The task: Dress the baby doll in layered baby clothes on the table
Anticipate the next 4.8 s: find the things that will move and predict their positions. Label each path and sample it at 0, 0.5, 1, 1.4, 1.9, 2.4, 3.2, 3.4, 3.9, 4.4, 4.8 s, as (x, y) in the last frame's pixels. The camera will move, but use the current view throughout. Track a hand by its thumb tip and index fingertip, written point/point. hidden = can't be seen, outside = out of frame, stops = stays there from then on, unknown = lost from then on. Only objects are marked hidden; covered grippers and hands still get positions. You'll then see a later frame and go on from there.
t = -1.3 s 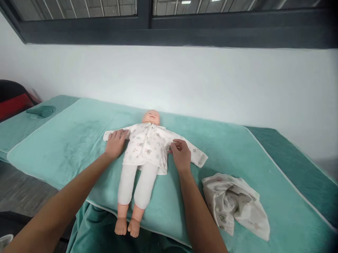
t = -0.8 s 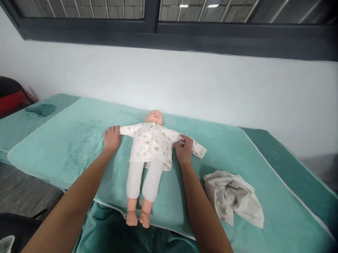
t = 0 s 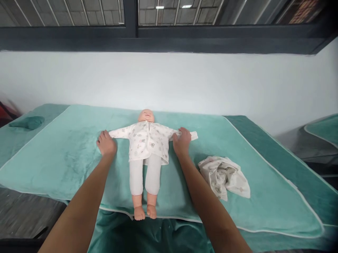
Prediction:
baby doll: (146, 153) (146, 153) (146, 153) (146, 153) (146, 153) (146, 153) (146, 153) (146, 153) (148, 140) (146, 142) (146, 142)
white patterned baby shirt: (148, 141) (145, 142) (145, 142) (147, 141) (146, 141) (146, 141) (146, 140) (147, 141) (148, 129) (146, 131) (146, 131)
left hand: (109, 138)/(107, 131) (111, 138)/(110, 133) (112, 138)/(110, 133) (112, 139)/(110, 134) (112, 139)/(110, 135) (111, 139)/(110, 134) (125, 144)/(127, 141) (132, 143)/(132, 139) (136, 133)/(136, 130) (132, 144)/(134, 143) (131, 159)/(133, 157)
right hand: (174, 134)/(175, 131) (149, 125)/(153, 128) (148, 127)/(149, 125) (149, 153)/(150, 148) (155, 139)/(157, 144) (146, 120)/(149, 125) (163, 140)/(163, 147) (162, 140)/(160, 146) (163, 130)/(162, 136) (167, 149)/(163, 142) (227, 174)/(235, 164)

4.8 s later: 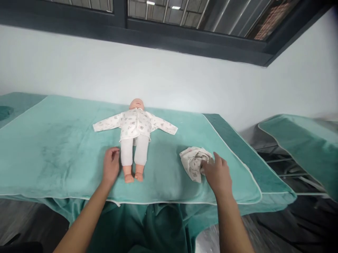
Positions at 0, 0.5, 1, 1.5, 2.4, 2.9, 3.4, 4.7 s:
white patterned baby pants: (196, 162) (197, 162) (172, 160) (127, 155) (110, 172) (115, 181) (109, 194) (138, 188)
left hand: (118, 152)/(120, 150) (138, 175)/(141, 168) (135, 164)/(136, 148) (108, 125)/(98, 129) (92, 195)/(111, 166) (110, 173)/(122, 152) unknown
right hand: (202, 161)/(208, 152) (190, 172)/(197, 165) (163, 163)/(157, 157) (127, 138)/(133, 134) (114, 113)/(116, 136) (120, 134)/(121, 136) (127, 160)/(121, 155) unknown

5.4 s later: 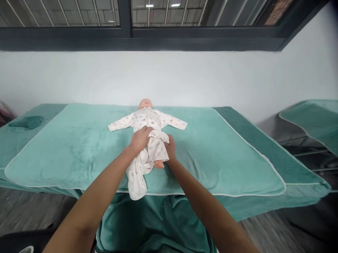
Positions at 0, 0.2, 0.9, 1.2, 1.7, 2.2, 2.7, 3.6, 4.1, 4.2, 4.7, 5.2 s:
baby doll: (148, 126) (148, 126) (148, 126) (148, 126) (148, 126) (148, 126) (144, 134) stops
white patterned baby pants: (148, 156) (148, 158) (145, 156) (142, 156) (143, 156) (141, 156) (143, 167) (141, 164) (143, 164) (142, 163) (140, 164) (137, 164)
left hand: (151, 136)/(154, 133) (149, 138)/(149, 136) (149, 146)/(146, 145) (143, 137)/(144, 137) (148, 147)/(148, 143) (141, 137)/(141, 137) (135, 160)/(136, 157) (130, 158)/(131, 161) (133, 157)/(135, 160) (136, 164)/(136, 160) (130, 154)/(131, 152) (130, 147)/(128, 142)
right hand: (163, 141)/(164, 141) (163, 144)/(162, 141) (154, 140)/(153, 139) (145, 138)/(147, 144) (150, 141)/(148, 139) (141, 149)/(140, 146) (140, 153)/(141, 152) (142, 151)/(141, 150) (145, 150)/(142, 149) (146, 150)/(142, 148) (145, 150)/(143, 148) (140, 164)/(139, 153)

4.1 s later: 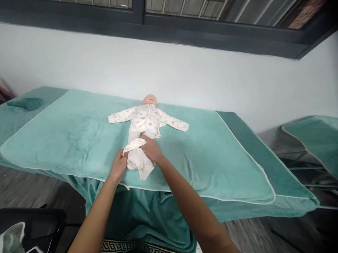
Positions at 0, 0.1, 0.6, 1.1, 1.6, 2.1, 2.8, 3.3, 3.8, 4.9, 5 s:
white patterned baby pants: (138, 157) (137, 157) (135, 157) (132, 157) (132, 157) (135, 150) (137, 150) (140, 153) (140, 153) (139, 154) (140, 149)
left hand: (129, 150)/(130, 153) (131, 157)/(131, 153) (126, 147)/(127, 145) (127, 140)/(125, 134) (126, 148)/(127, 152) (125, 137)/(126, 139) (126, 138)/(127, 138) (143, 130)/(144, 125) (116, 124)/(115, 127) (130, 138)/(127, 140) (133, 131)/(129, 133)
right hand: (141, 144)/(138, 143) (142, 144)/(138, 142) (142, 144)/(140, 142) (134, 158)/(134, 147) (137, 151)/(136, 148) (140, 143)/(139, 144) (137, 145)/(139, 143) (147, 130)/(149, 126) (175, 127)/(176, 128) (158, 140)/(159, 143) (158, 134)/(159, 136)

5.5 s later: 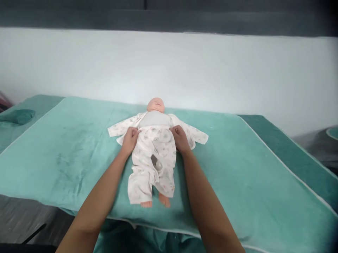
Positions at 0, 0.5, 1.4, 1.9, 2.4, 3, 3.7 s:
white patterned baby pants: (153, 161) (152, 162) (147, 163) (148, 164) (148, 166) (150, 163) (151, 160)
left hand: (139, 129)/(136, 132) (140, 138)/(140, 137) (143, 135)/(142, 133) (138, 130)/(139, 130) (138, 131)/(136, 131) (144, 119)/(144, 119) (143, 112)/(141, 113)

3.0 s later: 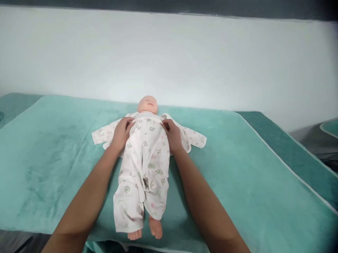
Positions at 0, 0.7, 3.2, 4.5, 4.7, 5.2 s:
white patterned baby pants: (144, 171) (144, 166) (146, 162) (146, 166) stops
left hand: (134, 121)/(134, 121) (134, 113)/(131, 114) unknown
right hand: (161, 123)/(163, 125) (164, 118)/(167, 121) (159, 138)/(155, 135) (163, 139)/(159, 139) stops

